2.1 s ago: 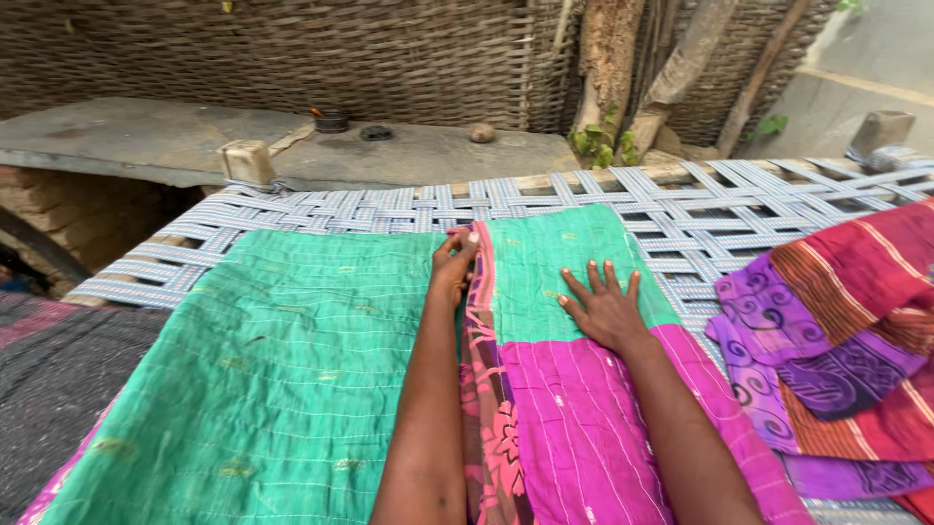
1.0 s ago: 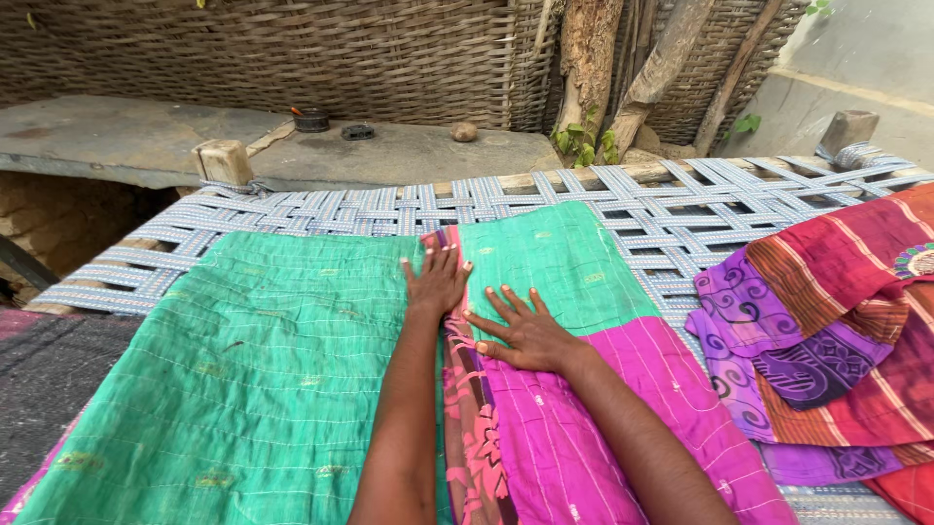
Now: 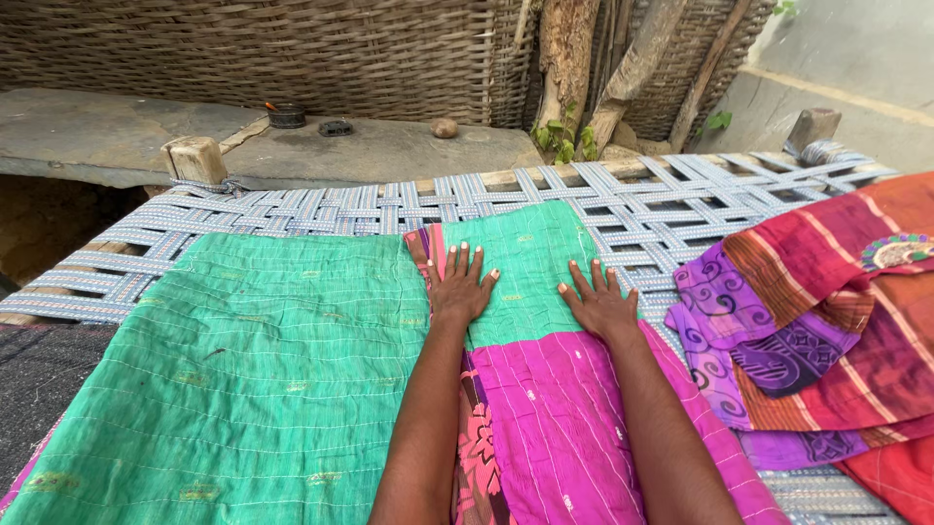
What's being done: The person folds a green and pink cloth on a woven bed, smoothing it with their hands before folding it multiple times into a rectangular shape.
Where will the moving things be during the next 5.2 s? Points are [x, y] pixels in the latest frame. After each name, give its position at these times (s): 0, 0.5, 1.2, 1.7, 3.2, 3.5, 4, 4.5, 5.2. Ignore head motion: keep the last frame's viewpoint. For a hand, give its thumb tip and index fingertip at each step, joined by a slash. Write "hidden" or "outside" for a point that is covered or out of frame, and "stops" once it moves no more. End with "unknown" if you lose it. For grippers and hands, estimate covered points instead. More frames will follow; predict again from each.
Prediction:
green and pink quilted cloth: [409, 372] [413, 368] [424, 377] [414, 399] [419, 386] [417, 370] [418, 373] stops
left hand: [497, 271]/[478, 247] [493, 281]/[477, 258] [467, 318]/[457, 284] [383, 345]/[371, 309] [573, 454]/[558, 391] [573, 452]/[557, 388] [567, 455]/[555, 390] [567, 458]/[555, 393] [491, 390]/[467, 350]
right hand: [560, 290]/[573, 261] [531, 299]/[546, 270] [459, 369]/[472, 333] [395, 456]/[414, 399] [581, 349]/[601, 312] [555, 301]/[567, 267] [547, 281]/[562, 257] [495, 279]/[504, 251] [474, 311]/[479, 280]

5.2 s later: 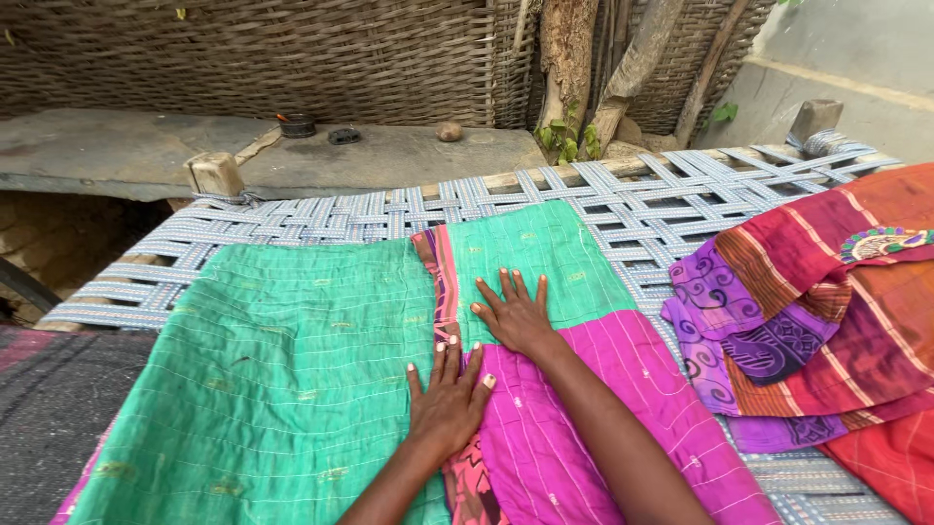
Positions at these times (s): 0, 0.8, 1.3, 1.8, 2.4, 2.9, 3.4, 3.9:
left hand: [491, 381]/[469, 345] [407, 347]/[375, 322] [314, 331]/[279, 302] [204, 360]/[158, 312] [217, 373]/[206, 323] [247, 378]/[201, 307] [295, 440]/[277, 334] outside/[253, 403]
right hand: [475, 308]/[479, 278] [456, 353]/[464, 314] [460, 352]/[466, 314] [461, 355]/[466, 317] [315, 372]/[334, 327] [311, 367]/[322, 331] [297, 333]/[305, 316] [320, 326]/[320, 298]

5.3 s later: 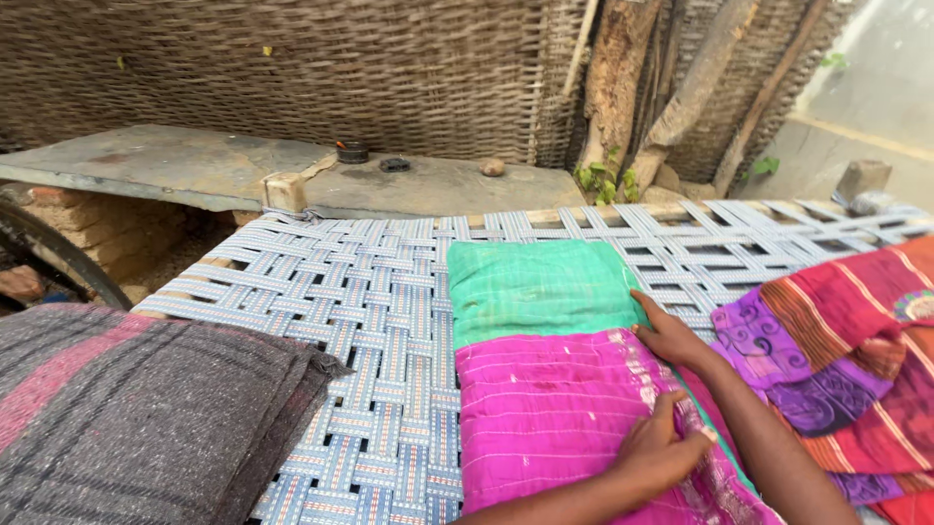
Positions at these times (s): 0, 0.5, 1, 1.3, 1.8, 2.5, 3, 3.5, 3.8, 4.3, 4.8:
green and pink quilted cloth: [569, 372] [572, 379] [571, 382] [572, 375] [522, 380] [512, 389] [519, 386] [513, 382] [511, 378] [511, 388] [516, 390]
left hand: [708, 443]/[675, 395] [558, 343]/[562, 332] [474, 308]/[452, 306] [482, 316]/[474, 311] [389, 391]/[342, 367] [280, 387]/[279, 339] [257, 335]/[288, 315] [273, 317]/[282, 312] [384, 302]/[344, 299] [376, 318]/[337, 323] [372, 310]/[340, 317]
right hand: [632, 330]/[635, 289] [646, 406]/[670, 373] [682, 458]/[739, 418] [690, 446]/[716, 408] [633, 332]/[620, 301] [593, 336]/[606, 329] [603, 305]/[619, 303] [599, 328]/[612, 321] [608, 323]/[627, 299] [713, 390]/[734, 420] [675, 380]/[694, 372]

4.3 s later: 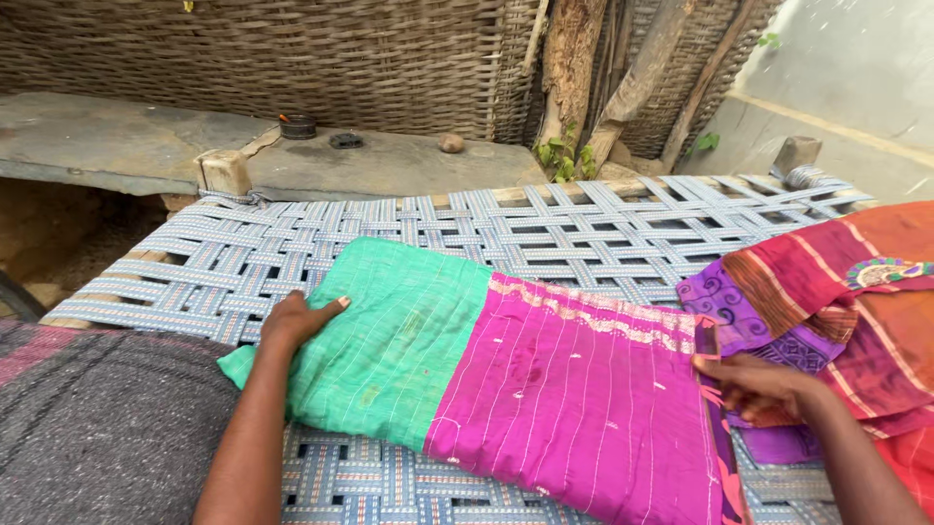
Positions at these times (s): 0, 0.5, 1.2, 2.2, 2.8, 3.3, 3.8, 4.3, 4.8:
green and pink quilted cloth: [496, 372] [501, 373] [517, 404] [509, 409] [505, 405] [514, 399] [519, 402] stops
left hand: [348, 305]/[305, 312] [344, 297]/[308, 305] [313, 378]/[282, 368] [329, 301]/[316, 295] [327, 288]/[320, 286] [344, 282]/[327, 277] [441, 325]/[421, 292] [420, 323]/[409, 292] [373, 315]/[357, 287]
right hand: [696, 362]/[715, 389] [661, 354]/[675, 345] [682, 348]/[695, 291] [631, 308]/[641, 289] [657, 309]/[678, 290] [668, 302]/[692, 296] [581, 319]/[584, 306] [589, 326]/[589, 295] [607, 313]/[613, 283]

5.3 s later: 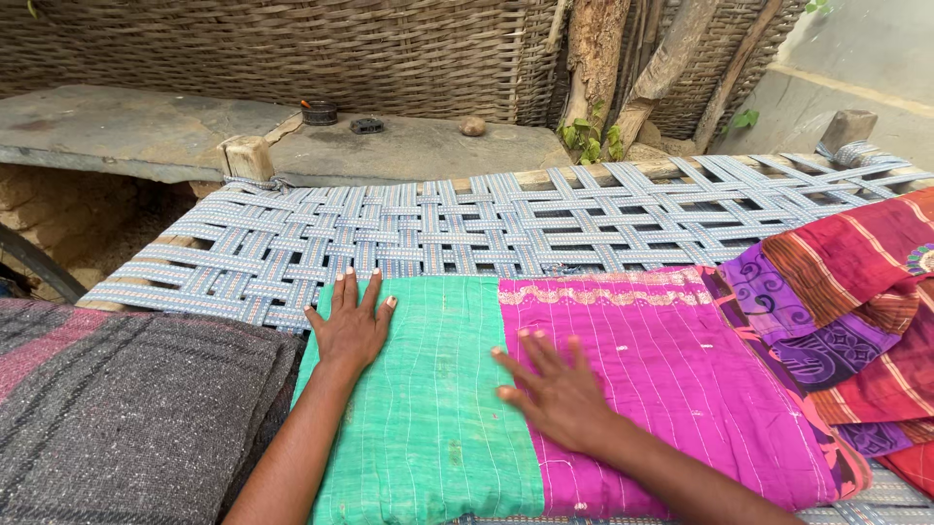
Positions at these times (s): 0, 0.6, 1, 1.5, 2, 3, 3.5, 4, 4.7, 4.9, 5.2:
green and pink quilted cloth: [537, 391] [530, 391] [529, 388] [530, 391] [531, 393] [536, 403] [543, 390] [529, 372] [518, 379] [524, 375] [529, 382]
left hand: [390, 300]/[374, 271] [402, 300]/[387, 264] [563, 412]/[558, 359] [434, 520]/[457, 455] [414, 518]/[458, 453] outside/[432, 440] outside/[389, 426] outside/[374, 404] [385, 415]/[364, 341] [385, 411]/[360, 345] [380, 413]/[359, 351]
right hand: [503, 389]/[500, 343] [671, 338]/[668, 305] [669, 342]/[668, 308] [669, 333]/[682, 300] [692, 332]/[738, 335] [460, 461]/[451, 397] [473, 453]/[461, 391] [374, 410]/[345, 364] [373, 359]/[353, 318] [372, 323]/[350, 291] [368, 327]/[352, 302]

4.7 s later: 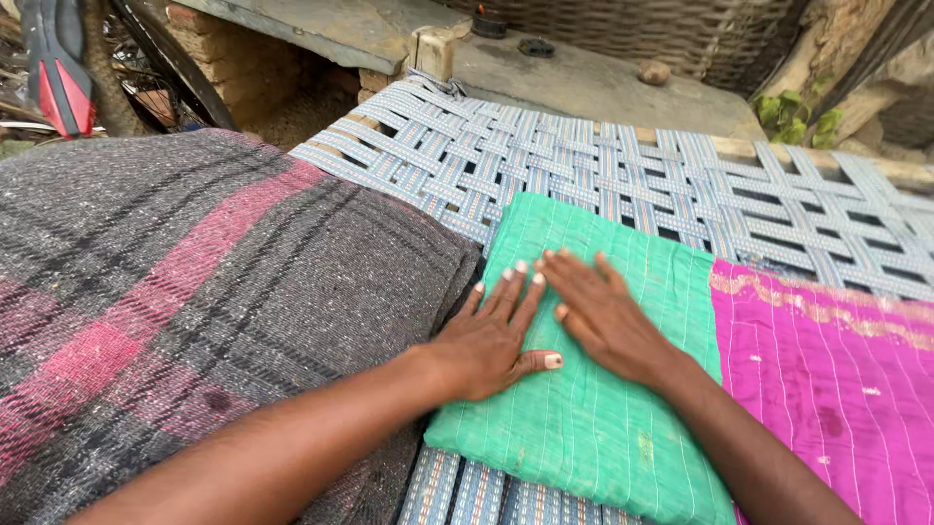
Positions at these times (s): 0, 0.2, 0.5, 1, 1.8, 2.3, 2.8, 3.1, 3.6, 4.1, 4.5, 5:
green and pink quilted cloth: [733, 386] [729, 383] [722, 391] [723, 382] [731, 409] [690, 407] [698, 414] [697, 412] [675, 407] [668, 404] [671, 402] [739, 335]
left hand: [562, 368]/[544, 285] [553, 363]/[534, 286] [548, 363]/[530, 292] [535, 372]/[520, 306] [557, 358]/[541, 313] [583, 234]/[552, 230] [585, 240]/[555, 236] [587, 239]/[558, 238] [579, 233]/[552, 235] [584, 236]/[556, 233] [577, 272]/[542, 224] [610, 171]/[597, 120]
right hand: [558, 307]/[543, 258] [556, 269]/[539, 227] [540, 270]/[526, 239] [561, 274]/[555, 233] [570, 303]/[567, 262] [667, 307]/[651, 270] [681, 310]/[664, 273] [735, 321]/[718, 282] [878, 361]/[873, 319] [895, 369]/[914, 333] [918, 381]/outside outside

